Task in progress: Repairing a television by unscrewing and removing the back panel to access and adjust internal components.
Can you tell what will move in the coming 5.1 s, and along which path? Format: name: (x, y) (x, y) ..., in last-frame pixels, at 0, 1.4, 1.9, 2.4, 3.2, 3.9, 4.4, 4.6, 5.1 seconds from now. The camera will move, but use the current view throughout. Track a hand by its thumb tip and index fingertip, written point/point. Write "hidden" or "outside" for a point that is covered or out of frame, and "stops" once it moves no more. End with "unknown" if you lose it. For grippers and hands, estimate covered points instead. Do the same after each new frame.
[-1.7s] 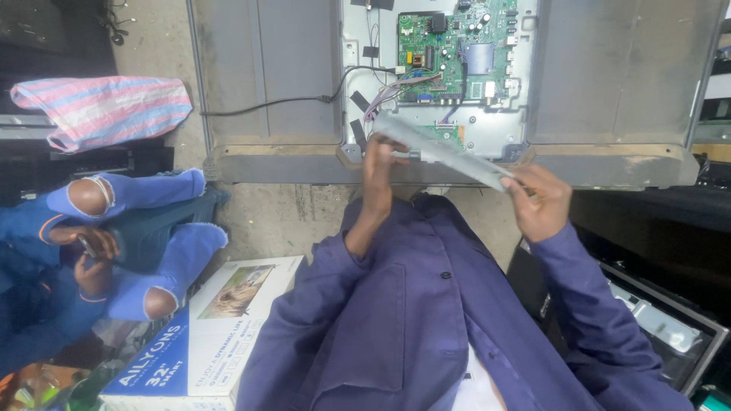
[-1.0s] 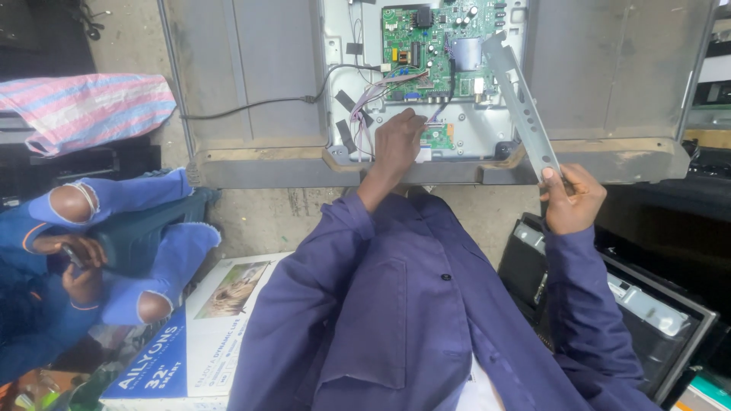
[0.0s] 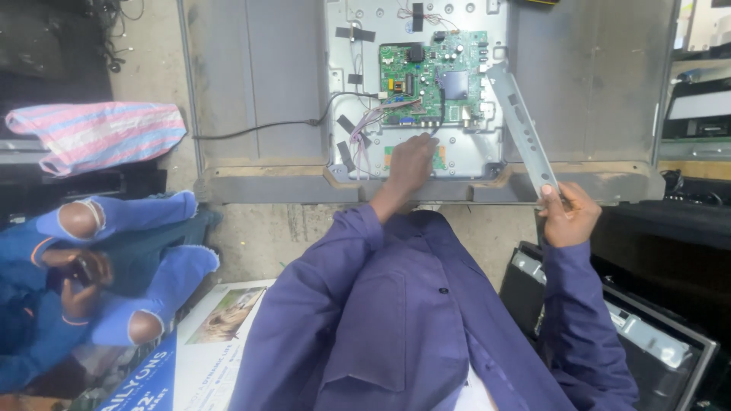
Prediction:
long silver metal bracket: (523, 131) (430, 133) (426, 133) (433, 132) (426, 129) (425, 128) (428, 132) (420, 134) (420, 134)
left hand: (430, 151)/(435, 147) (339, 169)/(335, 170) (363, 156)/(361, 151) (373, 135)/(374, 132) (369, 129)/(369, 125) (367, 130)/(369, 127) (372, 139)/(371, 126) (379, 156)/(373, 140) (410, 263)/(413, 244)
right hand: (544, 186)/(546, 182) (480, 130)/(478, 127) (480, 127)/(487, 120) (481, 125)/(489, 122) (475, 124)/(483, 120) (482, 121)/(482, 115) (488, 131)/(490, 115) (509, 142)/(514, 127) (533, 244)/(541, 234)

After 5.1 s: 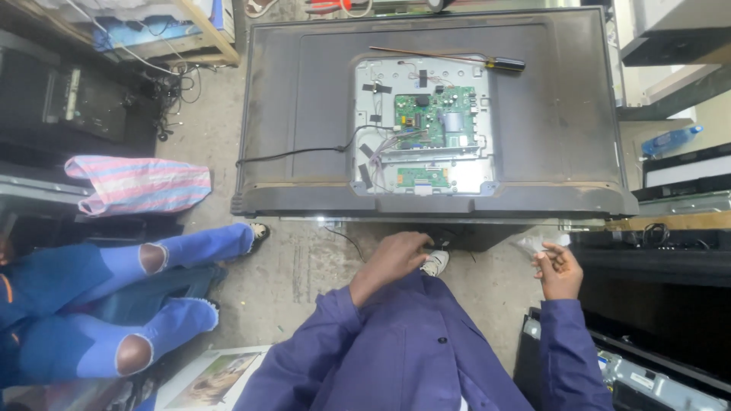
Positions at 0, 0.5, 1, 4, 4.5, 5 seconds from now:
long screwdriver with black and yellow handle: (463, 59) (463, 59) (463, 62) (526, 93) stops
dark vented plastic TV back cover: hidden hidden hidden outside outside (663, 229)
left hand: (429, 257)/(431, 241) (374, 340)/(372, 339) (414, 336)/(408, 336) unknown
right hand: (539, 254)/(544, 244) (509, 126)/(514, 109) (502, 77)/(510, 66) outside unknown

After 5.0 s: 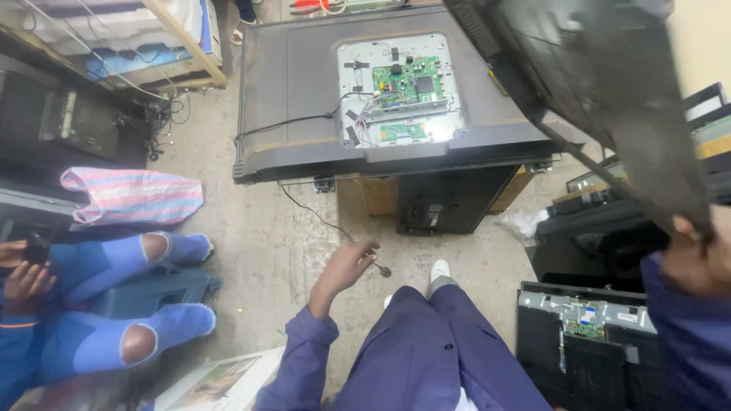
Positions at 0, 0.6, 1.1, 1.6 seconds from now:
dark vented plastic TV back cover: (594, 97) (410, 37) (410, 87) (415, 84)
left hand: (375, 257)/(378, 249) (363, 177)/(362, 171) (344, 144)/(344, 144) (360, 148)/(347, 145)
right hand: (664, 190)/(663, 188) (469, 55)/(472, 63) (461, 134)/(452, 124) (465, 145)/(472, 110)

